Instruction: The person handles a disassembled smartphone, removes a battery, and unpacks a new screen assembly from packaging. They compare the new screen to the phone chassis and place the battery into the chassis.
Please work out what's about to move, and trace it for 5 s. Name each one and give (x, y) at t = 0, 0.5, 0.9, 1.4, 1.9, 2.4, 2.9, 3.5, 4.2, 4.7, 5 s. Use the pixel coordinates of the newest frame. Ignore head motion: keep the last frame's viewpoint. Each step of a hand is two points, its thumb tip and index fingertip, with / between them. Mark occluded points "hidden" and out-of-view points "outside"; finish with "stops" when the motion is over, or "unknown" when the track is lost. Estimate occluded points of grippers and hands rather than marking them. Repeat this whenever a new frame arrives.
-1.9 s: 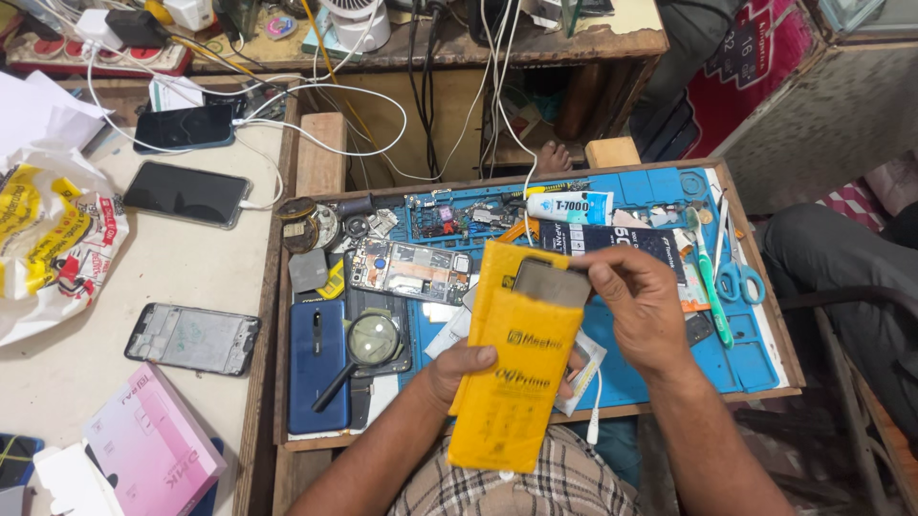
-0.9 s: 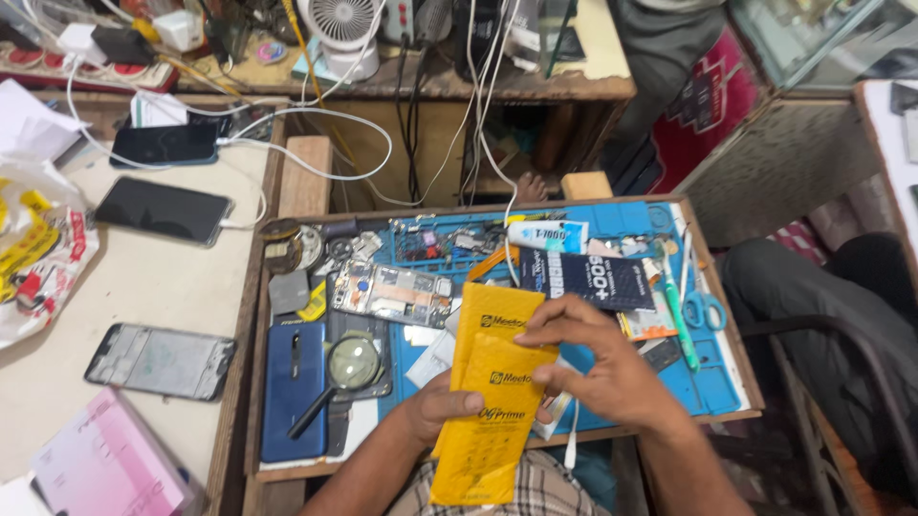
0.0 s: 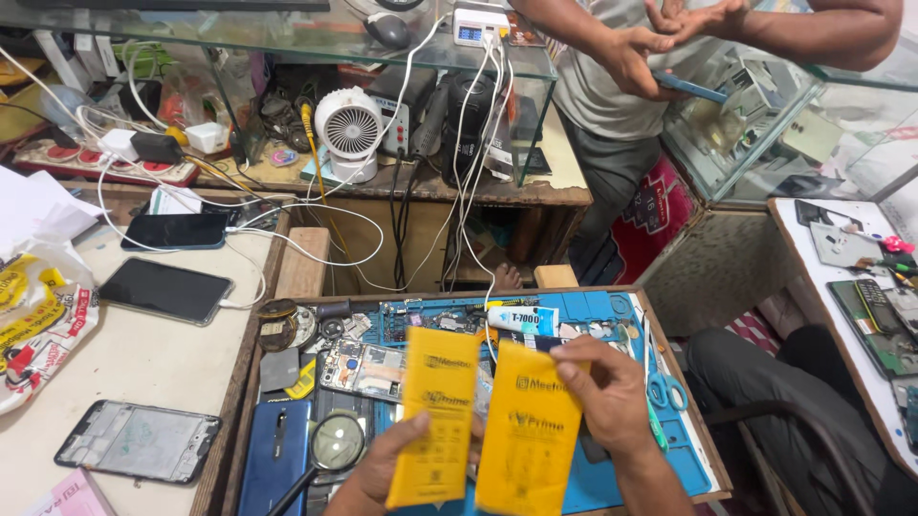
yellow Meetoo padded sleeve: (528, 427) (532, 411) (522, 455) stops
yellow Meetoo padded sleeve with black mark: (435, 416) (424, 406) (387, 393) (425, 409) (456, 406) (490, 434) (492, 456) (513, 448) (513, 423) (509, 416) (548, 407)
replacement screen with glossy grey back: hidden hidden hidden hidden hidden (549, 372) (545, 377) (587, 408) (569, 390) (543, 395) hidden
left hand: (425, 413)/(474, 414) (410, 414)/(457, 400) (345, 378)/(415, 355) (454, 440)/(433, 360) (442, 437)/(455, 366) (488, 494)/(467, 389) (480, 510)/(528, 473) (515, 512)/(502, 408) (510, 475)/(488, 387) (532, 456)/(512, 371) (542, 422)/(522, 348)
right hand: (560, 367)/(553, 355) (569, 389)/(569, 383) (503, 386)/(499, 384) (515, 407)/(511, 382) (501, 433)/(500, 418) (592, 352)/(574, 367) (583, 359)/(575, 353) (614, 390)/(618, 385) (595, 380)/(593, 362) (575, 424)/(559, 369) (578, 430)/(580, 383)

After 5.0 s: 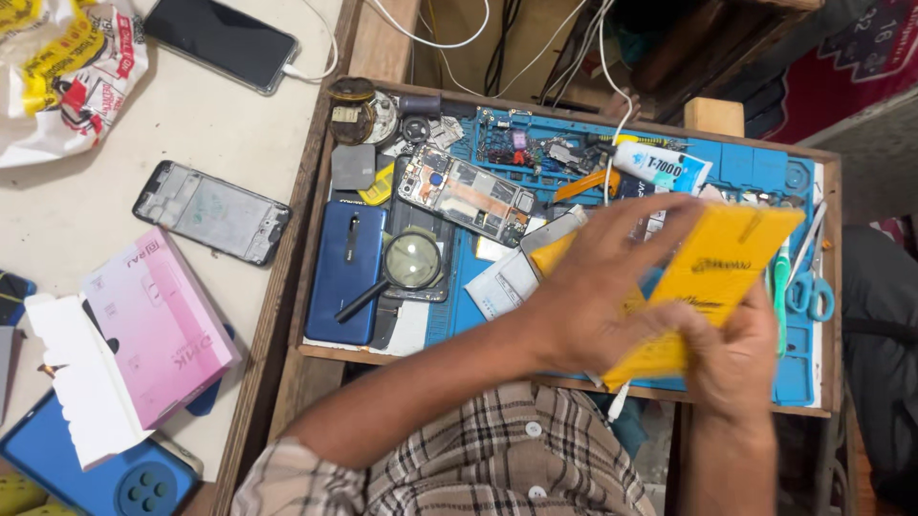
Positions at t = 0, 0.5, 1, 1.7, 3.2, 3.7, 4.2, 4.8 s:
yellow Meetoo padded sleeve: (559, 261) (559, 261) (631, 292) hidden hidden hidden hidden hidden
yellow Meetoo padded sleeve with black mark: (699, 291) (582, 320) (590, 342) (581, 317) (597, 356) stops
white HD+ sleeve with diamond logo: hidden (510, 296) (527, 289) (490, 249) (559, 324) (554, 339) stops
MR LIFE screen with orange flex cable: hidden hidden hidden hidden (664, 262) (650, 230) (643, 236) (638, 241)
left hand: (684, 306)/(684, 207) (519, 308)/(507, 229) (523, 316)/(518, 271) (479, 288)/(531, 218) (580, 368)/(599, 296) (543, 364)/(587, 327) (545, 367)/(590, 331) (558, 352)/(593, 339)
right hand: (696, 314)/(707, 259) (587, 332)/(631, 282) (598, 355)/(605, 314) (587, 314)/(618, 258) (700, 286)/(687, 255) (697, 229)/(730, 201) (692, 236)/(716, 187) (683, 243)/(702, 193)

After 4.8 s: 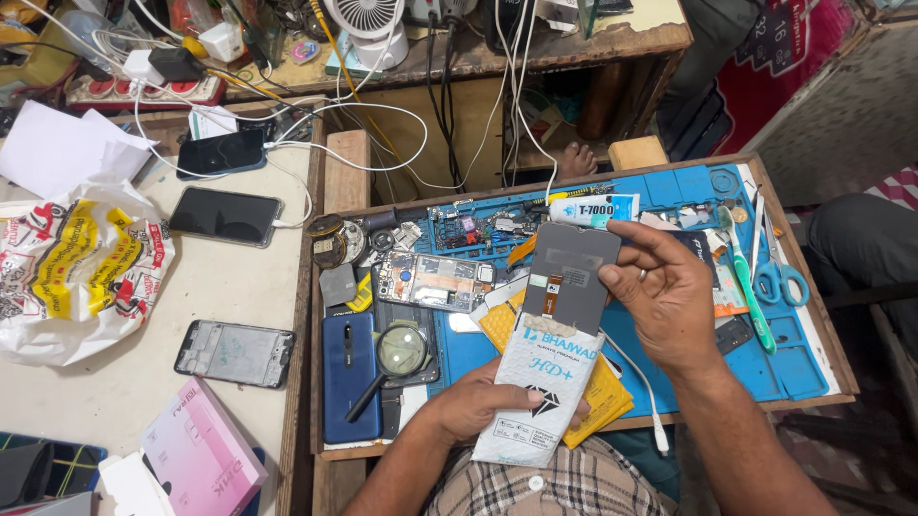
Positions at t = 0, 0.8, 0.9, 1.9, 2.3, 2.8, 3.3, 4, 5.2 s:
white HD+ sleeve with diamond logo: (538, 391) (540, 392) (540, 392) (519, 389) (527, 359) (523, 379) stops
MR LIFE screen with orange flex cable: (571, 281) (571, 283) (571, 283) (680, 225) (668, 246) (584, 292) (587, 285) (592, 257) (604, 247)
disassembled phone chassis: (435, 281) (435, 281) (435, 281) (435, 281) (435, 281) (435, 281) (430, 284) (387, 274) (438, 288)
left hand: (536, 398)/(574, 378) (540, 401)/(573, 378) (540, 401)/(574, 377) (517, 399)/(534, 369) (528, 373)/(513, 310) (417, 321)/(402, 255) (415, 319)/(397, 255) (365, 283)/(349, 269) (405, 273)/(440, 261)
right hand: (606, 273)/(609, 227) (604, 272)/(608, 228) (606, 272)/(610, 229) (737, 237)/(664, 181) (736, 225)/(646, 209) (612, 268)/(556, 262) (620, 286)/(561, 261) (645, 248)/(572, 231) (654, 241)/(584, 219)

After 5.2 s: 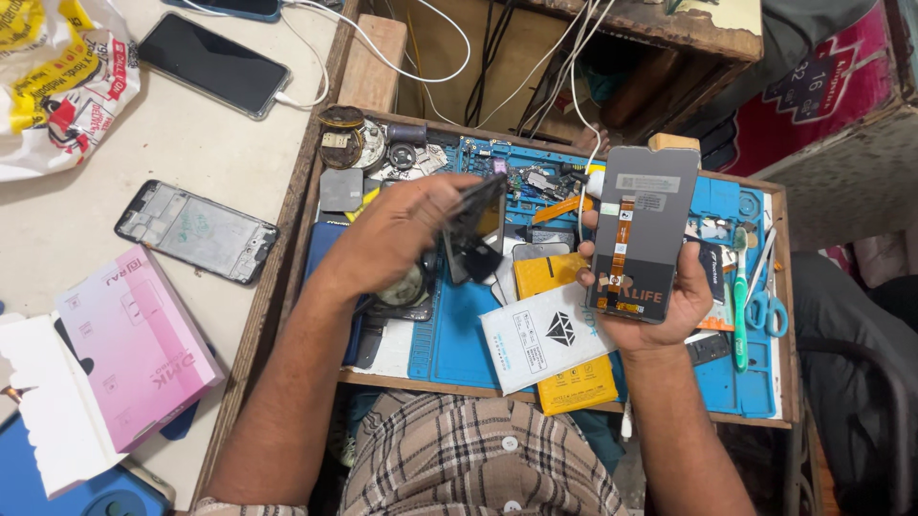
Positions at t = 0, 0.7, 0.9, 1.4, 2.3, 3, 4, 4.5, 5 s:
white HD+ sleeve with diamond logo: (545, 337) (545, 337) (545, 337) (545, 337) (545, 337) (545, 337) (545, 337) (545, 337) (592, 316)
MR LIFE screen with orange flex cable: (644, 234) (618, 247) (618, 247) (592, 258) (530, 247) (491, 247) (708, 258) (670, 311) (715, 291)
disassembled phone chassis: (470, 222) (470, 219) (481, 207) (468, 210) (486, 231) (483, 252) (462, 137) (450, 212) (434, 213)
left hand: (454, 195)/(481, 193) (484, 218)/(490, 171) (497, 208)/(514, 174) (390, 170)/(495, 145) (417, 178)/(517, 166) (395, 165)/(499, 165) (517, 154)/(481, 109) (529, 254)/(485, 177) (586, 351)/(591, 267)
right hand: (699, 244)/(633, 200) (669, 259)/(602, 210) (670, 262)/(603, 213) (606, 307)/(596, 226) (508, 303)/(548, 227) (538, 260)/(529, 224) (661, 344)/(654, 258) (699, 313)/(678, 281) (728, 303)/(808, 290)

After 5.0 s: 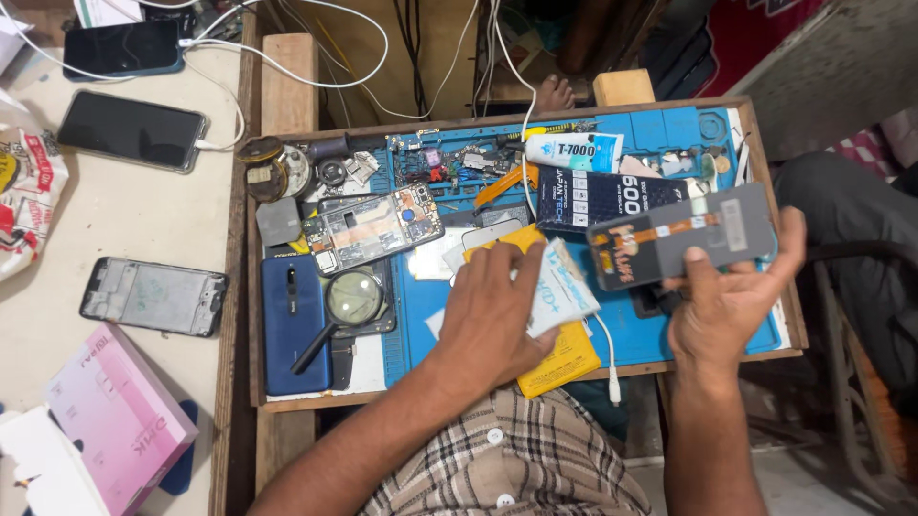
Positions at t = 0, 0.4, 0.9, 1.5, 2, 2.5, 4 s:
yellow Meetoo padded sleeve with black mark: (556, 358) (556, 358) (556, 358) (556, 358) (556, 358) (502, 325) (424, 270)
white HD+ sleeve with diamond logo: (552, 294) (550, 287) (534, 296) (528, 306) (542, 310) (538, 315) (457, 320)
MR LIFE screen with orange flex cable: (681, 236) (686, 233) (598, 252) hidden hidden hidden hidden
left hand: (552, 331)/(536, 245) (545, 331)/(538, 238) (549, 338)/(533, 233) (547, 364)/(517, 241) (518, 346)/(437, 255) (536, 340)/(488, 281) (466, 313)/(445, 260)
right hand: (694, 247)/(782, 212) (701, 254)/(777, 230) (618, 270)/(643, 225) (558, 297)/(565, 261) (558, 275)/(598, 209) (538, 331)/(563, 259) (631, 229)/(633, 209)

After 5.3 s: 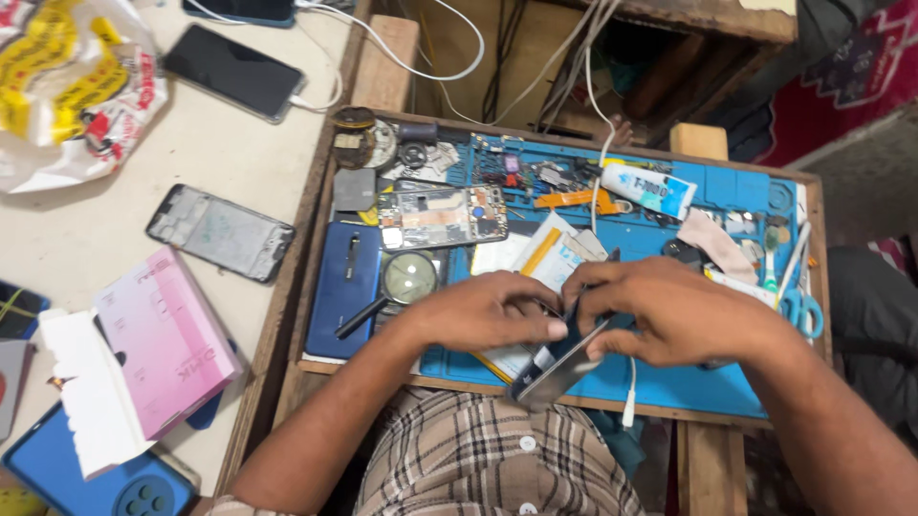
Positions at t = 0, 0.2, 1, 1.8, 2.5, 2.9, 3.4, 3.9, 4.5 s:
yellow Meetoo padded sleeve with black mark: (534, 265) (520, 303) stops
white HD+ sleeve with diamond logo: (564, 265) (565, 368) (565, 368) (565, 368) (565, 368) (565, 368) (565, 368) (565, 368) hidden
dark blue 600+ display sleeve: (562, 337) (553, 331) (527, 269) (567, 291) (578, 340) (568, 329) (567, 354) (545, 349) (543, 321)
grey screen with flex cable: (565, 367) (531, 390) (596, 298) (598, 277) stops
screen with brown backing: hidden hidden hidden hidden (649, 234) (630, 235) (641, 243) hidden hidden
left hand: (551, 333)/(555, 314) (546, 359)/(578, 332) (523, 331)/(510, 223) (524, 318)/(559, 254) (539, 366)/(613, 335) (529, 382)/(584, 357) (549, 405)/(595, 376) (562, 356)/(572, 343) (541, 331)/(503, 254)
right hand: (588, 360)/(584, 333) (570, 372)/(566, 348) (596, 313)/(613, 278) (607, 319)/(604, 306) (673, 257)/(704, 230) (670, 227)/(682, 210) (695, 227)/(702, 213) (617, 301)/(610, 261) (562, 355)/(603, 301)

